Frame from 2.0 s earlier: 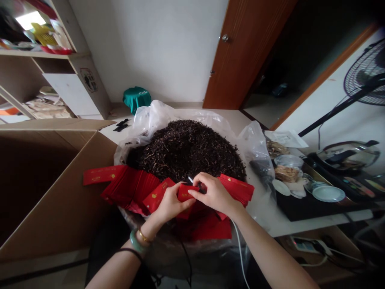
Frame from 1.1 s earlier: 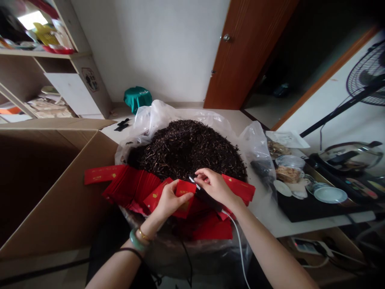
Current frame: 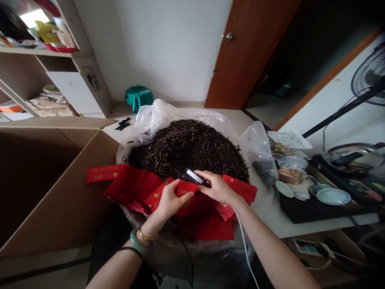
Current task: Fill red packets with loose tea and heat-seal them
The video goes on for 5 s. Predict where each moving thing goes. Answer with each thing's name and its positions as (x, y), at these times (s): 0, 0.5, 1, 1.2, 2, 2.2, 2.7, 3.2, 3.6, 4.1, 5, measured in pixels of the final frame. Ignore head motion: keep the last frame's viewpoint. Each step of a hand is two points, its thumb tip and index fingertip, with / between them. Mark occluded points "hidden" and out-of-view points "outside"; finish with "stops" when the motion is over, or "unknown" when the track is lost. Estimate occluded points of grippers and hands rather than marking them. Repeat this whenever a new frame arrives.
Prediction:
right hand: (196, 185)/(192, 171) (197, 187)/(192, 172) (198, 185)/(195, 168) (196, 194)/(191, 173) (195, 190)/(188, 180) (196, 188)/(190, 178) (197, 187)/(192, 177) (196, 190)/(191, 179) (196, 189)/(191, 179) (197, 188)/(191, 178) (192, 191)/(190, 172)

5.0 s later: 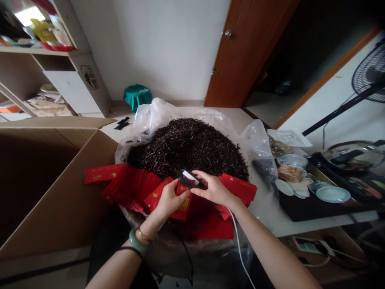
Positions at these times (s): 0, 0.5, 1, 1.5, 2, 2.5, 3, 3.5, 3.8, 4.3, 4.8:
red tea packet with gold label: (182, 201) (179, 194) (169, 186) (136, 176) (75, 164) (26, 207) hidden hidden hidden hidden hidden
black handheld heat sealer with white cord: (196, 183) (199, 184) (198, 188) (198, 190) (189, 194) (183, 201) (193, 200) (197, 193) stops
red tea packet with gold label: (158, 193) (158, 193) (158, 193) (158, 193) (158, 193) (158, 193) (166, 191) (169, 190) (176, 196) (177, 200) (166, 177)
left hand: (190, 190)/(189, 184) (186, 184)/(183, 182) (175, 175)/(171, 173) (132, 162)/(130, 165) (51, 176)/(59, 180) (50, 182)/(39, 180) (171, 198)/(166, 186) (175, 184)/(173, 178) (183, 188)/(181, 182) (184, 192)/(189, 187) (173, 183)/(169, 175)
right hand: (191, 190)/(189, 172) (193, 191)/(195, 184) (194, 195)/(200, 187) (197, 194)/(198, 183) (188, 191)/(184, 188) (182, 201)/(182, 197) (192, 192)/(189, 194) (189, 191)/(184, 187) (186, 192)/(184, 178) (189, 188)/(187, 179) (185, 212)/(181, 196)

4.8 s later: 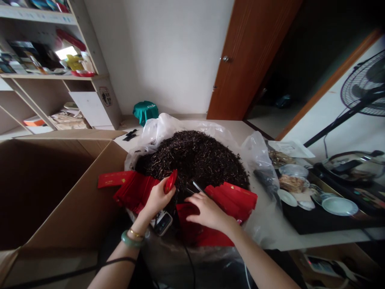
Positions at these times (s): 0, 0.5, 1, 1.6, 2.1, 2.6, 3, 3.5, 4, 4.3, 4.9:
red tea packet with gold label: hidden hidden hidden hidden hidden hidden hidden hidden hidden (192, 210) (185, 200)
left hand: (177, 187)/(174, 181) (173, 191)/(168, 177) (192, 214)/(191, 204) (190, 213)/(192, 208) (190, 213)/(190, 212) (191, 212)/(193, 213) (191, 214)/(193, 214) (191, 214)/(192, 215) (191, 214)/(190, 216) (189, 216)/(187, 217) (177, 197)/(178, 198)
right hand: (188, 216)/(184, 201) (189, 216)/(187, 210) (201, 200)/(198, 193) (203, 196)/(200, 190) (204, 199)/(204, 187) (203, 199)/(203, 188) (203, 199)/(203, 191) (202, 198)/(202, 190) (202, 199)/(202, 188) (203, 197)/(203, 185) (203, 191)/(200, 185)

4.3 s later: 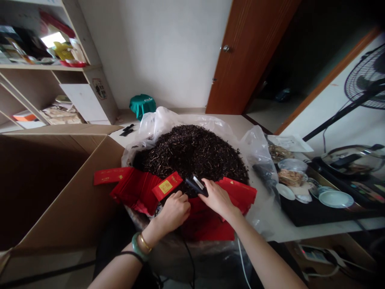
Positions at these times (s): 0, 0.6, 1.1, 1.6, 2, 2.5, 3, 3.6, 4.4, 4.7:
red tea packet with gold label: (191, 206) (184, 196) (189, 181) (184, 184) (188, 195) (191, 201) (190, 201) (191, 200) (193, 194) (194, 192)
left hand: (188, 212)/(186, 213) (176, 193)/(177, 195) (185, 187)/(186, 186) (177, 185)/(182, 189) (187, 194)/(184, 203) (193, 196)/(193, 204) (188, 198)/(187, 208) (189, 197)/(190, 202) (186, 193)/(189, 195) (186, 193)/(189, 193)
right hand: (202, 193)/(202, 180) (202, 187)/(199, 180) (199, 183)/(202, 185) (191, 194)/(196, 199) (198, 190)/(203, 173) (199, 190)/(192, 180) (197, 190)/(198, 195) (198, 193)/(200, 202) (199, 189)/(203, 199) (197, 192)/(195, 195)

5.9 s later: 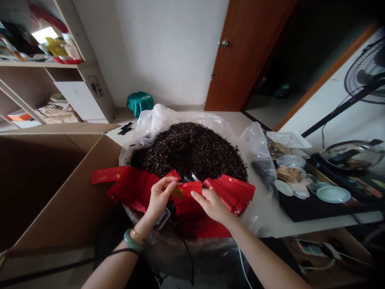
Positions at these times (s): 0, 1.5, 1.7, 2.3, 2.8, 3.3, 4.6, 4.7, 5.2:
left hand: (177, 182)/(177, 181) (184, 196)/(190, 181) (186, 198)/(193, 185) (185, 197)/(191, 185) (185, 197)/(189, 183) (184, 197)/(188, 182) (187, 197)/(186, 183) (187, 197)/(187, 183) (184, 195)/(187, 183)
right hand: (190, 191)/(184, 196) (186, 202)/(183, 196) (185, 207)/(186, 205) (187, 205)/(189, 202) (191, 195)/(184, 193) (194, 191)/(188, 186) (189, 192)/(184, 191) (188, 193)/(184, 193) (190, 191)/(183, 190)

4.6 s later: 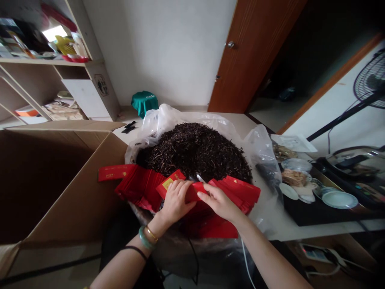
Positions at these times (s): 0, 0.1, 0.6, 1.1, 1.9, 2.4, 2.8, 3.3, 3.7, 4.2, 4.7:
red tea packet with gold label: (195, 192) (195, 192) (194, 190) (185, 185) (185, 183) stops
pinch of dark loose tea leaves: hidden hidden hidden hidden (203, 169) (206, 168) (211, 154) (197, 165) (195, 173) (194, 174) hidden
left hand: (194, 197)/(193, 182) (193, 196)/(193, 183) (190, 194)/(194, 183) (186, 188)/(186, 179) (188, 187)/(186, 177) (187, 186)/(183, 175) stops
right hand: (197, 192)/(191, 191) (196, 193)/(191, 192) (199, 191)/(191, 189) (213, 160)/(208, 157) (206, 179)/(200, 168) (209, 174)/(203, 169) (204, 158)/(202, 151) (194, 174)/(189, 168) (198, 176)/(191, 173) (194, 176)/(190, 178) (203, 165)/(200, 162)

